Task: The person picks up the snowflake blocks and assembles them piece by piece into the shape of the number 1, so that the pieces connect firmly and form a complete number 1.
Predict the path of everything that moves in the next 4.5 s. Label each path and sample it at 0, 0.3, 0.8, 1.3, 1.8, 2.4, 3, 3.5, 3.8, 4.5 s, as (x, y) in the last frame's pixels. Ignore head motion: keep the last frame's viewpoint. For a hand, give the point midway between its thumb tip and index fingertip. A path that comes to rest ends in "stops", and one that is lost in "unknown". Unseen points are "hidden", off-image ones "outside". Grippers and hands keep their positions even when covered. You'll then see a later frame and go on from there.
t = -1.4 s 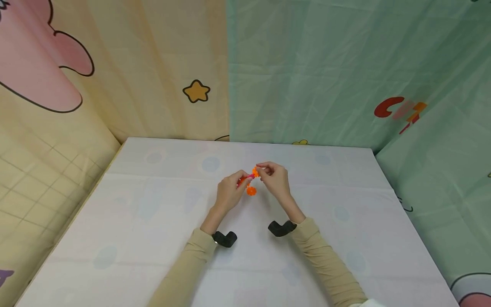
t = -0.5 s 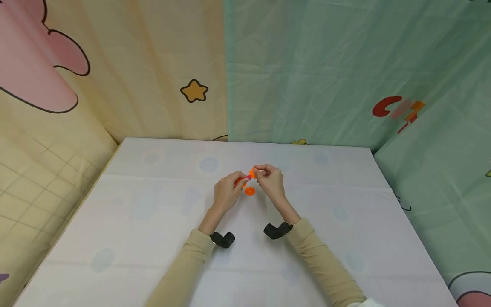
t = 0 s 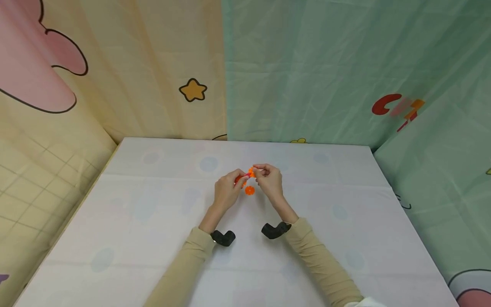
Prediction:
pink and orange snowflake block chain: (239, 179) (239, 179) (238, 180) (235, 181) (229, 180) (229, 182) (230, 185) (231, 186) (232, 184) (234, 184)
orange snowflake block: (252, 172) (252, 173) (250, 173) (246, 173) (240, 173) (242, 177) (242, 180) (241, 180) (241, 179) (245, 179)
orange snowflake block: (249, 190) (249, 190) (249, 190) (249, 190) (249, 190) (249, 191) (251, 191) (251, 190) (254, 183) (254, 173)
left hand: (246, 178) (245, 179) (244, 177) (240, 178) (236, 178) (237, 181) (237, 184) (237, 184) (238, 183) (242, 182)
right hand: (252, 169) (251, 170) (251, 169) (252, 171) (249, 187) (248, 192) (249, 193) (249, 192) (252, 184) (254, 171)

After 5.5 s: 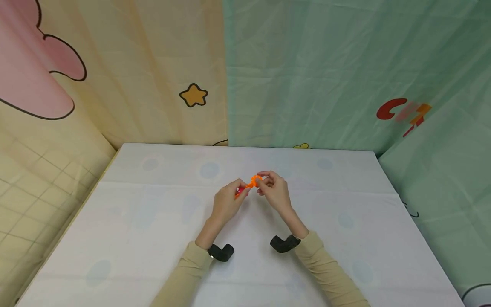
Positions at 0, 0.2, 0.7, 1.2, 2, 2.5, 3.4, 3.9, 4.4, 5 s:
pink and orange snowflake block chain: (240, 191) (240, 191) (242, 188) (242, 187) (237, 193) (234, 195) (216, 187) (214, 186) (215, 185) (218, 186)
orange snowflake block: (250, 186) (250, 186) (250, 185) (249, 184) (245, 189) (241, 191) (219, 185) hidden hidden hidden
orange snowflake block: (255, 180) (255, 180) (256, 180) (254, 179) (251, 184) (247, 186) (224, 181) stops
left hand: (247, 190) (247, 190) (247, 189) (247, 188) (244, 190) (242, 193) (224, 183) stops
right hand: (255, 178) (255, 178) (255, 178) (254, 178) (251, 183) (248, 183) (240, 188) (234, 195) (230, 199) (231, 201)

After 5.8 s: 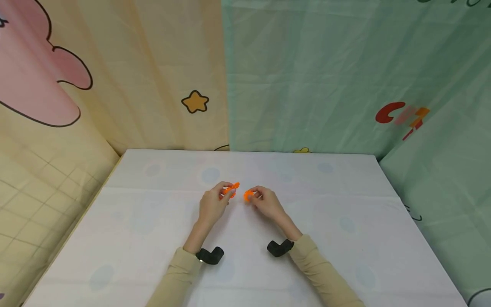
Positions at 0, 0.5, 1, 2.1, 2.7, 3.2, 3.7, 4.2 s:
pink and orange snowflake block chain: (226, 191) (229, 193) (235, 195) (240, 195) (242, 194) (243, 190) (243, 186) (240, 189)
orange snowflake block: (230, 189) (234, 190) (241, 193) (246, 192) (248, 190) (249, 191) (248, 189) (242, 187)
orange snowflake block: (249, 196) (253, 187) (258, 183) (258, 181) (260, 179) (260, 179) (258, 178) (255, 180)
left hand: (233, 189) (237, 189) (244, 191) (248, 191) (249, 189) (251, 187) (250, 185) (249, 183)
right hand: (247, 196) (252, 185) (255, 180) stops

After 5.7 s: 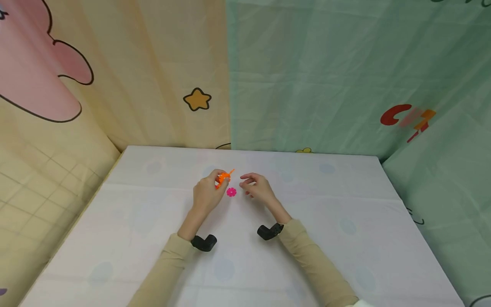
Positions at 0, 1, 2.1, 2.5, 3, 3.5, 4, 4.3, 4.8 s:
pink and orange snowflake block chain: (219, 182) (221, 182) (228, 185) (229, 187) (235, 188) (238, 191) (243, 190) (243, 190) (239, 204)
orange snowflake block: (226, 177) (228, 178) (236, 180) (238, 181) (243, 182) (246, 185) stops
pink snowflake block: (232, 192) (231, 191) (242, 185) (250, 181) (256, 176) (257, 175) (256, 178) (256, 179) (254, 173)
left hand: (224, 177) (228, 178) (237, 180) (237, 181) (241, 183) (246, 186) (246, 187) (247, 187) (248, 181)
right hand: (238, 182) (230, 192) (240, 188) (248, 178) (255, 173) (256, 172) (254, 175) stops

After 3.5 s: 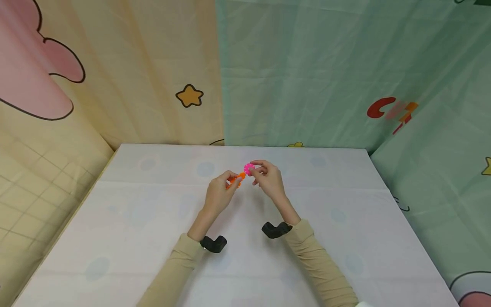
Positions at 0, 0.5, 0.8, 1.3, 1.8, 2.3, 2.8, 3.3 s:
pink and orange snowflake block chain: (232, 184) (236, 183) (236, 183) (232, 197) (234, 196) (236, 197) (243, 187) (245, 185)
orange snowflake block: (239, 178) (241, 179) (241, 179) (239, 180) (240, 181) (240, 183) (246, 172) (248, 171)
pink snowflake block: (249, 169) (248, 171) (249, 172) (246, 166) (244, 164) (243, 166) (251, 157) (252, 157)
left hand: (239, 179) (239, 180) (240, 180) (240, 175) (241, 174) (239, 177) (240, 190) (243, 196)
right hand: (248, 166) (247, 169) (247, 169) (247, 171) (243, 178) (242, 181) (249, 173) (251, 171)

